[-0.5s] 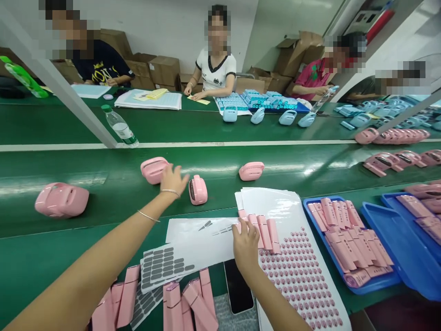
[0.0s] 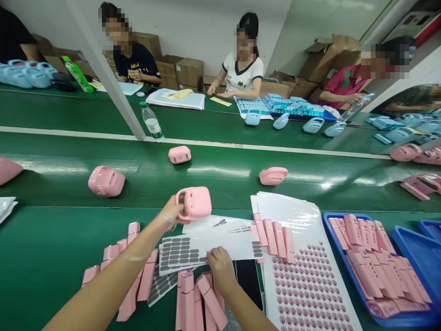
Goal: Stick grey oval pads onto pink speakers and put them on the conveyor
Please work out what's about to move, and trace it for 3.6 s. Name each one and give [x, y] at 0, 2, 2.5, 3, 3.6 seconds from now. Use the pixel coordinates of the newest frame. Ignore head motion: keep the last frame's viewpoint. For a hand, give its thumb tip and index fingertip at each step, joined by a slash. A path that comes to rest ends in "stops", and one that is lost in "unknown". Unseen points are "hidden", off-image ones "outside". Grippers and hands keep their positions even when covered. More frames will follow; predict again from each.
pink speaker: [195, 203] hidden hidden outside outside
grey oval pad: hidden outside outside outside [168, 310]
grey oval pad: hidden [186, 301] [189, 281] outside outside
white sheet of grey pads: [210, 248] [193, 288] stops
right hand: [205, 258]/[205, 258] outside/[197, 307] outside/[194, 298] outside outside

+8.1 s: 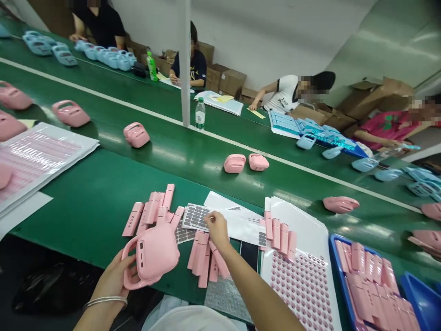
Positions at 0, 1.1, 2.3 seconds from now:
pink speaker: [154, 254] [140, 275] [176, 284]
left hand: [142, 255]/[139, 239] [125, 281]/[122, 261] [174, 246]/[175, 245]
right hand: [207, 212]/[209, 210] [206, 208]/[208, 208] [196, 254]/[216, 232]

